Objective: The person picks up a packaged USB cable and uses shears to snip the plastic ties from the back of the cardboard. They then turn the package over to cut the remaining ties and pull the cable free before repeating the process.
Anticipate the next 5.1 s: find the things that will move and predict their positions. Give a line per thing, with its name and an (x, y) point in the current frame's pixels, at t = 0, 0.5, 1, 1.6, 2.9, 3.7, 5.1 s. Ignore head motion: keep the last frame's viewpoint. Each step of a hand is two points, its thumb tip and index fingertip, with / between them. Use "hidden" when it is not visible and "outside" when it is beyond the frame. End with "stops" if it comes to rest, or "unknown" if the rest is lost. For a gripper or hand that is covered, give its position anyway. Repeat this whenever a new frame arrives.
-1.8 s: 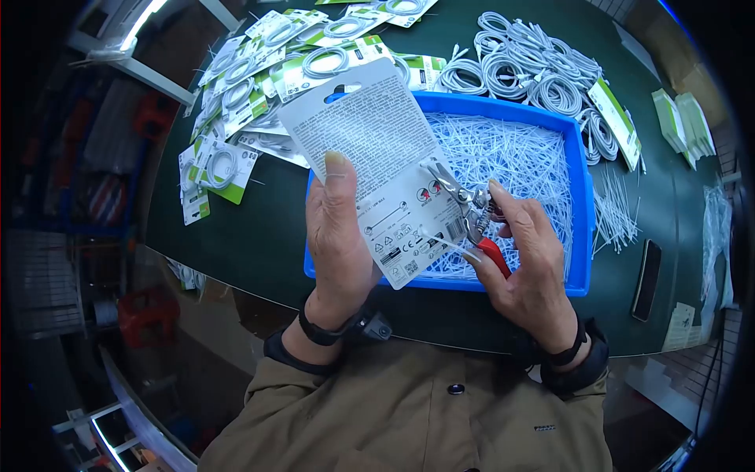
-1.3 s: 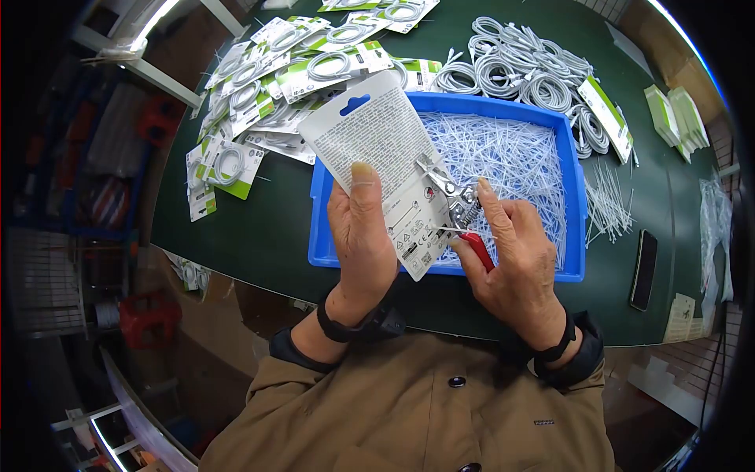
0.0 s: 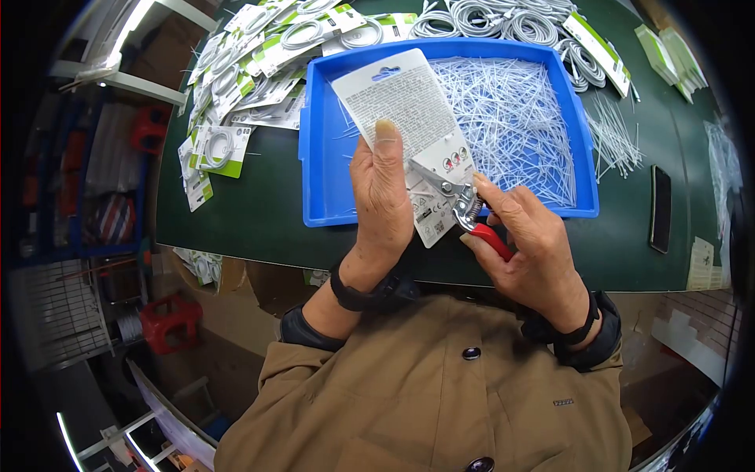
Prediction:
red-handled shears: (467, 208) (471, 216) (473, 213) (474, 229) (405, 255) (434, 251) (439, 231)
carded USB cable: (410, 142) (374, 134) (378, 138) (397, 137) (259, 215) (286, 218) (348, 221)
left hand: (376, 120)/(412, 109) (313, 114)/(368, 97) (318, 121)/(375, 104) (370, 124)/(389, 110) (269, 127)/(289, 188) (286, 130)/(313, 188) (365, 141)/(378, 199)
right hand: (474, 240)/(476, 177) (482, 250)/(483, 184) (480, 246)/(485, 182) (479, 263)/(491, 205) (444, 286)/(410, 223) (460, 279)/(436, 224) (417, 253)/(431, 217)

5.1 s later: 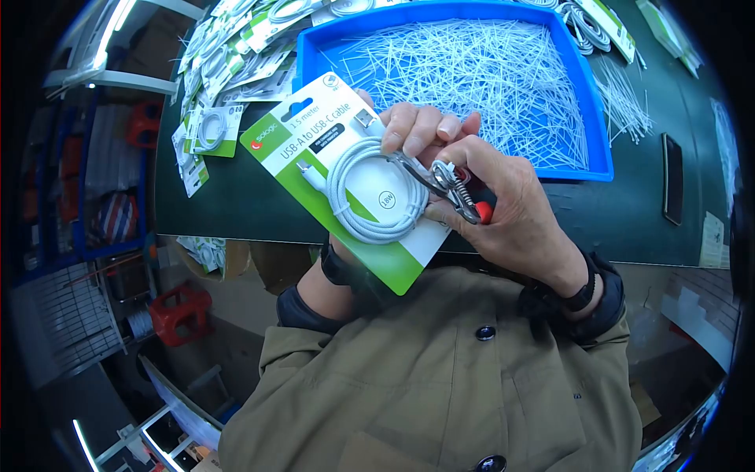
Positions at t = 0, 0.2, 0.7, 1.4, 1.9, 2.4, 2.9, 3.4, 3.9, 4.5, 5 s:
red-handled shears: (451, 186) (462, 181) (482, 125) (520, 78) (527, 66) (491, 97) (467, 161) (470, 158) (481, 163) (477, 201) (467, 191)
carded USB cable: (352, 179) (341, 185) (220, 265) hidden hidden hidden hidden hidden hidden hidden hidden
carded USB cable: (214, 129) (214, 129) (214, 129) (214, 129) (214, 131) (234, 126) (373, 143) (376, 143) (397, 145) (426, 143) (425, 139)
left hand: (365, 97)/(383, 152) (350, 93)/(369, 162) (188, 210)/(218, 246) (202, 202)/(187, 185) (215, 152)/(209, 131) (187, 129)/(206, 108) (305, 101)/(335, 85) (311, 106)/(338, 86) (339, 112)/(367, 90) (376, 102)/(401, 85) (382, 103)/(400, 85)
right hand: (428, 212)/(442, 171) (438, 204)/(448, 170) (471, 153)/(479, 121) (496, 103)/(501, 57) (515, 82)/(503, 63) (487, 135)/(479, 61) (480, 204)/(475, 123) (480, 204)/(480, 123) (486, 202)/(493, 131) (485, 241)/(490, 169) (473, 231)/(479, 157)

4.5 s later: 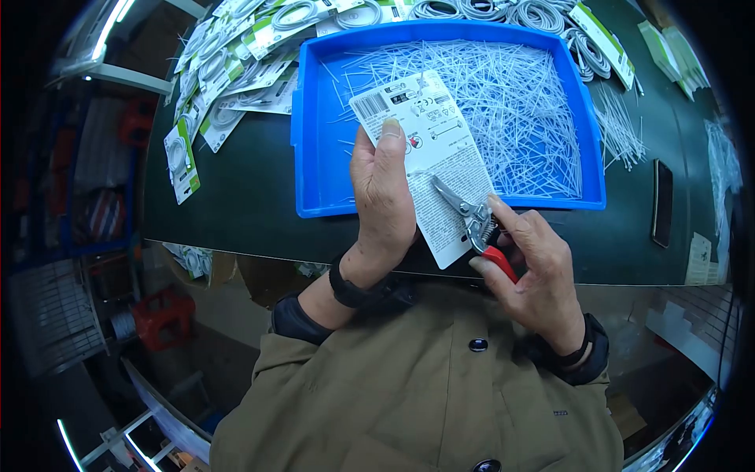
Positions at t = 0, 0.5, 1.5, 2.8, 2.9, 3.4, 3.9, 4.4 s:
red-handled shears: (477, 225) (467, 215) (497, 177) (521, 181) (485, 197) (410, 224) (413, 231) (427, 231)
carded USB cable: (429, 165) (429, 161) (449, 185) (348, 203) (311, 219) (312, 227) (322, 220) (332, 226)
left hand: (385, 122)/(408, 104) (391, 124)/(408, 104) (420, 136)/(441, 113) (314, 132)/(353, 134) (311, 163)/(348, 168) (316, 174)/(359, 181) (355, 168)/(362, 172) (356, 176)/(382, 185)
right hand: (482, 263)/(492, 195) (470, 253)/(482, 184) (501, 218)/(513, 147) (512, 230)/(526, 147) (491, 246)/(492, 159) (454, 268)/(427, 184) (447, 280)/(425, 199) (462, 272)/(439, 201)

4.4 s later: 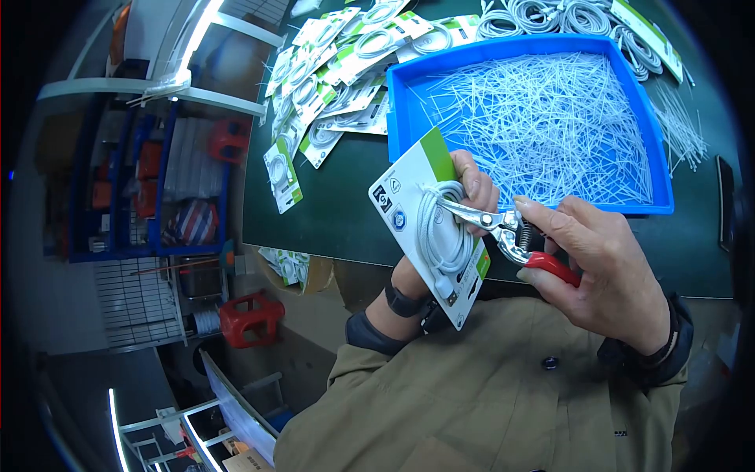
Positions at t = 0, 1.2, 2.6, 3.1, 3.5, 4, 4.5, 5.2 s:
red-handled shears: (510, 232) (592, 81) (593, 80) (555, 103) (534, 177) (545, 187) (564, 196) (557, 222)
carded USB cable: (431, 227) (464, 239) hidden hidden hidden hidden hidden hidden
carded USB cable: (282, 175) (282, 175) (281, 164) (282, 186) (446, 177) (473, 171) (493, 170) (520, 175)
left hand: (449, 184)/(471, 194) (476, 183)/(518, 200) (296, 166)/(272, 165) (243, 177)/(249, 165) (398, 148)/(416, 127) (428, 142)/(441, 118) (462, 149)/(468, 118) (495, 148)/(503, 123)
right hand: (541, 272)/(518, 205) (569, 106)/(553, 91) (583, 96)/(573, 69) (549, 139)/(540, 80) (547, 218)/(541, 140) (554, 229)/(556, 157) (573, 232)/(579, 162) (559, 263)/(571, 192)

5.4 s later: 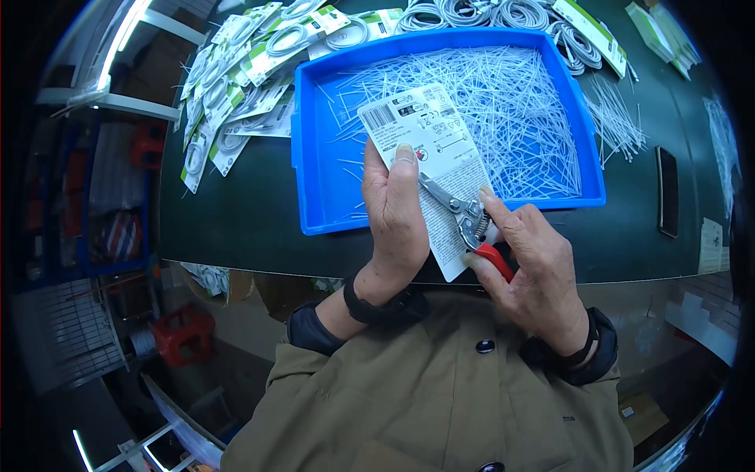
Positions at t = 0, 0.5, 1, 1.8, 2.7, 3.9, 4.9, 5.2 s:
red-handled shears: (470, 221) (488, 203) (493, 182) (489, 208) (381, 241) (446, 208) (466, 176) (535, 96)
carded USB cable: (432, 177) (443, 180) (449, 194) (447, 217) (292, 243) (344, 242) (423, 256) (390, 272)
left hand: (401, 147)/(413, 120) (414, 146)/(429, 118) (426, 163)/(440, 131) (430, 181)/(446, 152) (295, 161)/(323, 207) (350, 185)/(403, 183) (450, 217)/(457, 194) (402, 194)/(442, 215)
right hand: (474, 262)/(485, 192) (490, 244)/(505, 175) (493, 221)/(510, 154) (488, 242)/(507, 184) (425, 281)/(387, 206) (461, 254)/(454, 192) (442, 214)/(447, 183) (502, 124)/(517, 99)

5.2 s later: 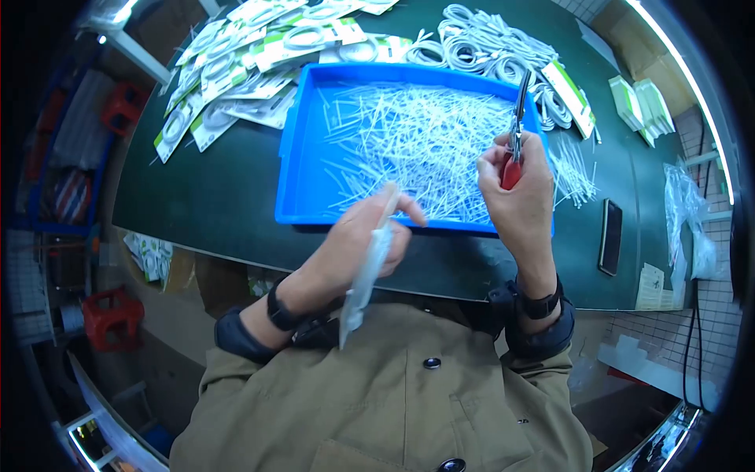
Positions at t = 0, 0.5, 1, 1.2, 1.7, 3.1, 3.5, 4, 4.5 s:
red-handled shears: (516, 139) (501, 138) (499, 136) (495, 138) (491, 138) (458, 225) (448, 237) (443, 232) (461, 238)
carded USB cable: (369, 263) (197, 285) hidden hidden hidden hidden hidden hidden hidden
carded USB cable: (176, 129) (176, 129) (175, 124) (187, 113) (136, 138) (406, 176) (421, 177) (423, 178) (396, 162)
left hand: (396, 194)/(422, 220) (151, 258)/(181, 257) (175, 151)/(163, 140) (189, 136)/(174, 113) (134, 134)/(130, 133) (401, 163)/(411, 143) (408, 152)/(423, 145) (414, 156)/(427, 142) (372, 132)/(394, 128)
right hand: (484, 156)/(500, 139) (491, 153)/(497, 128) (479, 151)/(491, 129) (476, 157)/(490, 133) (477, 154)/(486, 129) (455, 258)/(481, 206) (449, 274)/(469, 215) (447, 270)/(465, 214) (457, 267)/(476, 215)

